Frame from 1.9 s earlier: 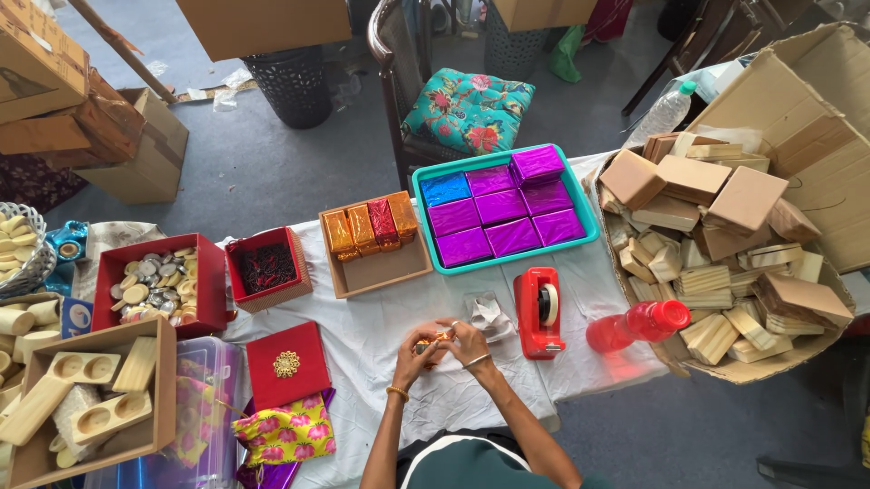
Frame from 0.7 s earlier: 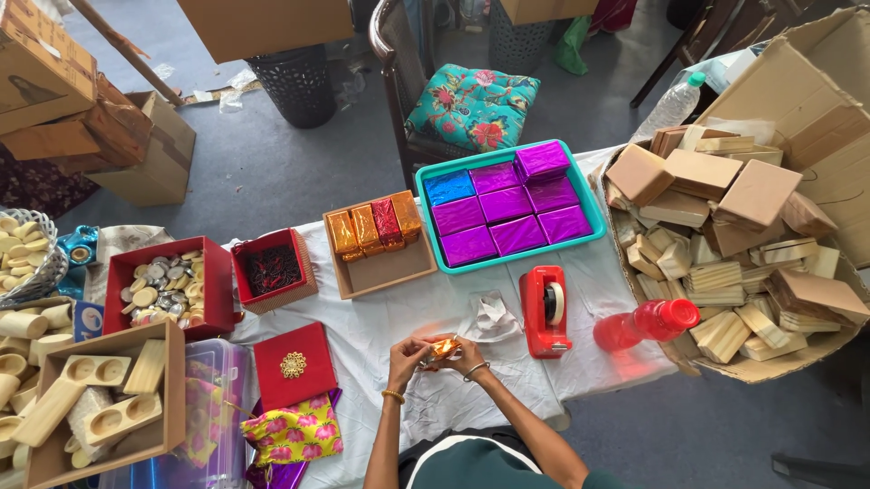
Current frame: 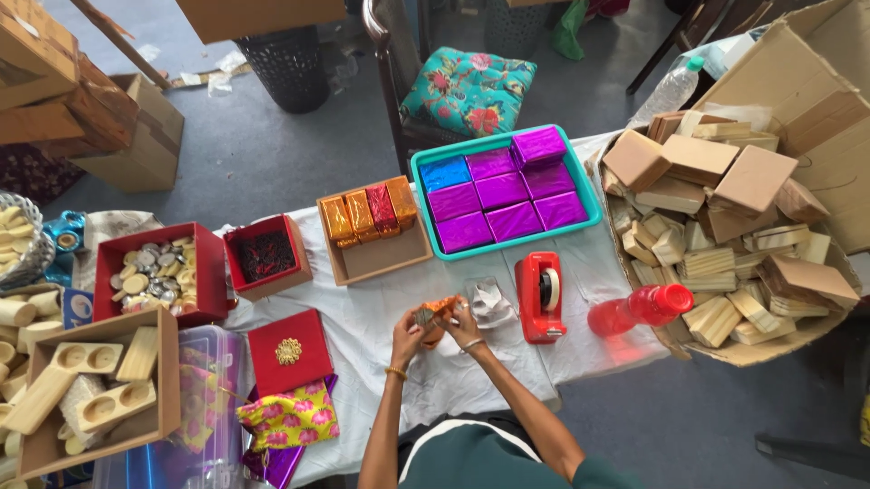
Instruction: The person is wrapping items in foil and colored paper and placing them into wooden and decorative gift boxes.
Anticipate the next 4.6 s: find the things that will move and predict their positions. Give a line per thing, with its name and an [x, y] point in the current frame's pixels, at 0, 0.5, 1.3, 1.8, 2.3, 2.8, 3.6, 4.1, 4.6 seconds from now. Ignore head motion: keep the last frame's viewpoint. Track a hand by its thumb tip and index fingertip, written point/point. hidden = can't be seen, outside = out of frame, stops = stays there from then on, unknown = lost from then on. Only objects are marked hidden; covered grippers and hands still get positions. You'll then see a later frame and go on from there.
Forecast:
left hand: [432, 321]/[426, 305] [413, 308]/[431, 299] [430, 317]/[436, 309] [433, 320]/[436, 314] [427, 318]/[431, 317] [412, 332]/[423, 317] [422, 325]/[426, 316] [427, 326]/[432, 320] [431, 328]/[431, 318]
right hand: [435, 319]/[448, 297] [448, 305]/[456, 291] [440, 324]/[449, 300] [435, 333]/[445, 306] [420, 341]/[437, 311] [425, 334]/[439, 312] [440, 325]/[441, 304] [432, 323]/[439, 312] [436, 321]/[444, 310]

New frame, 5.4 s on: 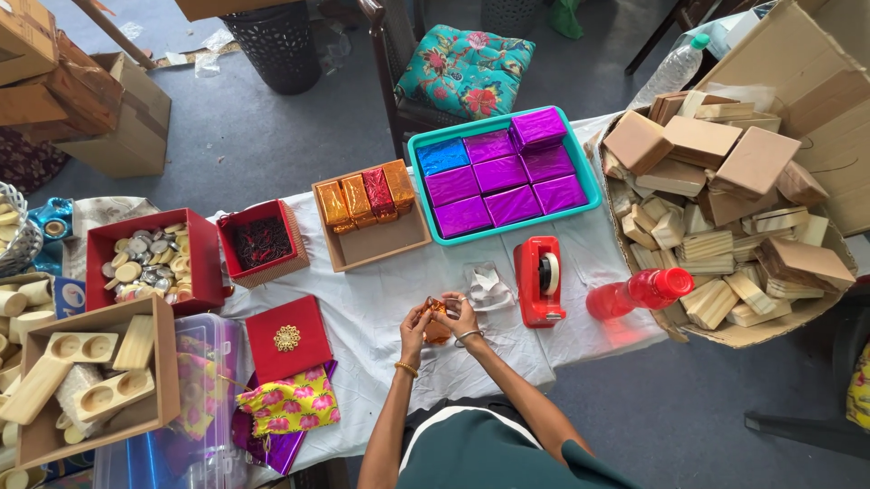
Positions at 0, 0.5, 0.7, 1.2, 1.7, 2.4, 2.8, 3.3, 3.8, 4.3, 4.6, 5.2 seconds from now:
left hand: [428, 310]/[430, 301] [423, 321]/[429, 298] [425, 320]/[428, 301] [424, 313]/[425, 304] [425, 311]/[426, 305] [429, 311]/[432, 304] [430, 311]/[433, 306] [430, 316]/[434, 309] [428, 308]/[434, 313] [435, 314]/[432, 302] [438, 318]/[425, 309] [424, 312]/[411, 304]
right hand: [434, 312]/[444, 295] [436, 311]/[437, 296] [436, 311]/[439, 296] [438, 319]/[439, 293] [441, 310]/[434, 306] [439, 309]/[440, 291] [438, 314]/[438, 302] [441, 320]/[442, 307] [439, 319]/[445, 313] [438, 320]/[449, 304] [458, 311]/[469, 291] [544, 294]/[559, 288]

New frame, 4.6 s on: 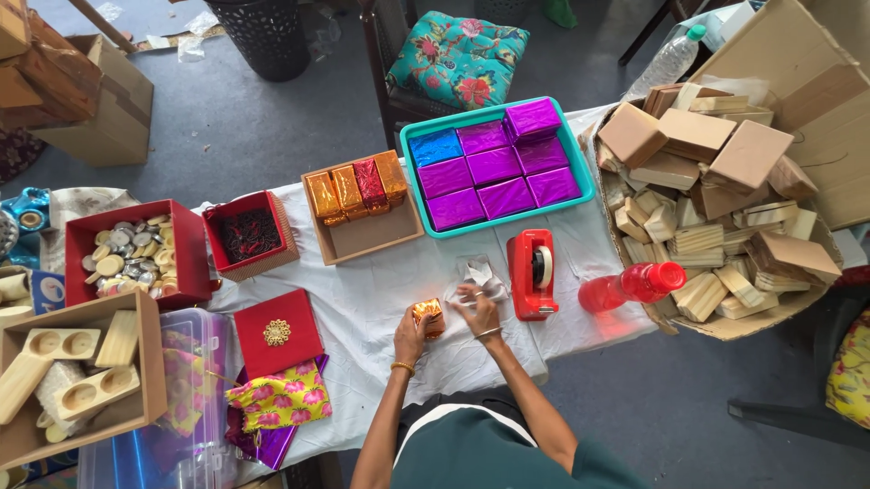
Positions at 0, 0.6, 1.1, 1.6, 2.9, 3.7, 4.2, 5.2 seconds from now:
small block in orange foil: [428, 316] [414, 309] [409, 309] [410, 311] [409, 309] [412, 308] stops
left hand: [429, 312]/[416, 303] [415, 307]/[402, 299] [411, 307]/[395, 299] [413, 308]/[395, 300] [410, 306]/[395, 299] [416, 308]/[399, 297] stops
right hand: [449, 306]/[460, 285] [535, 288]/[550, 282] [543, 294]/[545, 299] [549, 298]/[546, 306] [538, 324]/[544, 323] [418, 306]/[428, 288] [414, 302]/[428, 286] [414, 304]/[432, 300]

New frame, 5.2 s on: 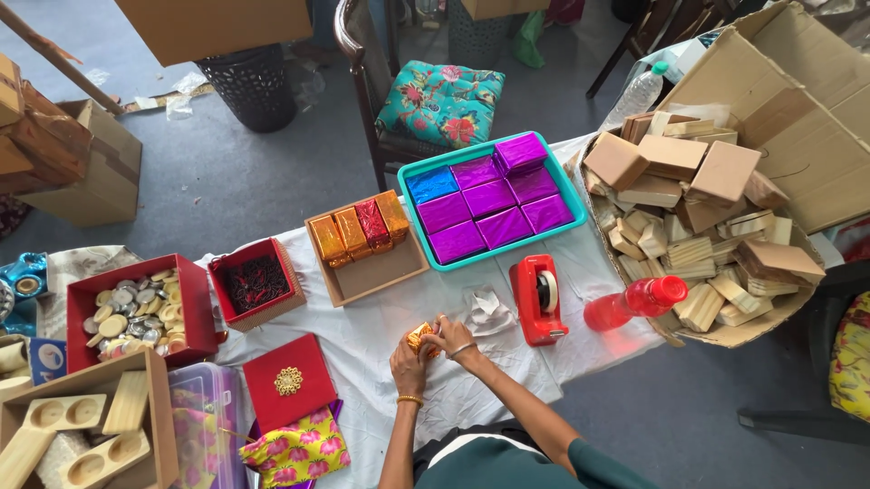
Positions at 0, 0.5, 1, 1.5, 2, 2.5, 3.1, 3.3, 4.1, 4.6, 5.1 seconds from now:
left hand: [429, 340]/[411, 330] [430, 348]/[414, 332] [426, 353]/[410, 331] [424, 357]/[414, 337] [426, 358]/[423, 339] [416, 341]/[390, 322] [425, 349]/[413, 335] [435, 351]/[424, 333] [435, 349]/[420, 329] [409, 336]/[409, 328] [407, 336]/[394, 315]
right hand: [421, 337]/[438, 332] [430, 342]/[436, 326] [421, 359]/[429, 309] [425, 354]/[412, 337] [434, 359]/[424, 334] [426, 345]/[430, 318] [421, 342]/[421, 336] [422, 342]/[422, 338] [422, 334]/[422, 331] [436, 318]/[440, 300] [424, 346]/[422, 320]

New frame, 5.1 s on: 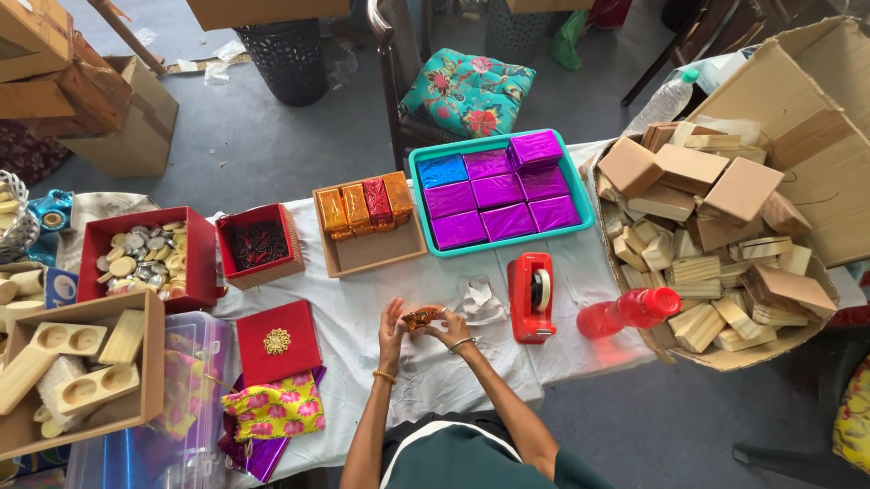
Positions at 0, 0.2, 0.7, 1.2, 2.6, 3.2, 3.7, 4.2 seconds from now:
left hand: [404, 318]/[395, 297] [423, 327]/[408, 307] [419, 321]/[413, 308] [416, 316]/[413, 309] [417, 316]/[416, 312] [419, 321]/[421, 313] [406, 318]/[407, 296] [400, 320]/[410, 307]
right hand: [421, 330]/[423, 305] [423, 323]/[432, 303] [427, 317]/[430, 303] [423, 315]/[424, 309] [427, 312]/[432, 295] [420, 324]/[434, 302] [415, 326]/[413, 313] [422, 322]/[419, 313]

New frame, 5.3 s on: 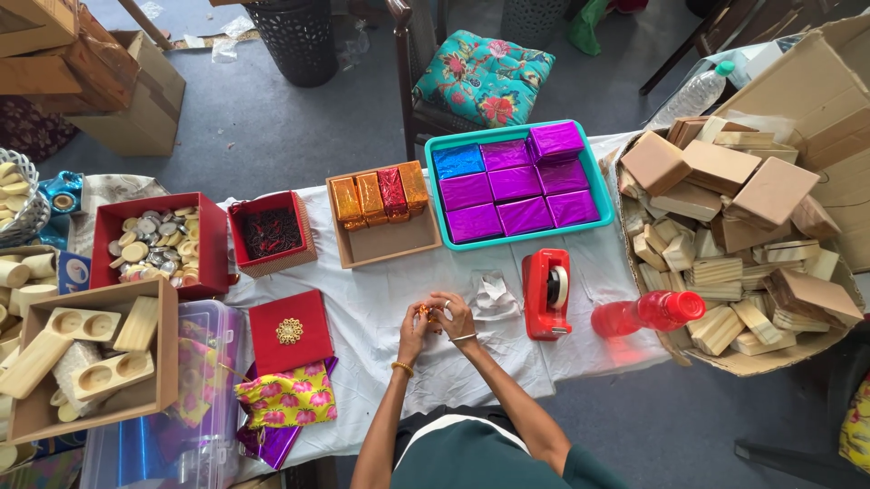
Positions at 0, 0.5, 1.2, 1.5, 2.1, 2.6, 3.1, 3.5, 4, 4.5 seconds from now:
right hand: [433, 308]/[431, 298] [437, 308]/[443, 285] [431, 303]/[425, 294] [434, 308]/[432, 303] [443, 312]/[443, 300] [435, 313]/[435, 302] [440, 322]/[436, 304] [444, 316]/[438, 306] stops

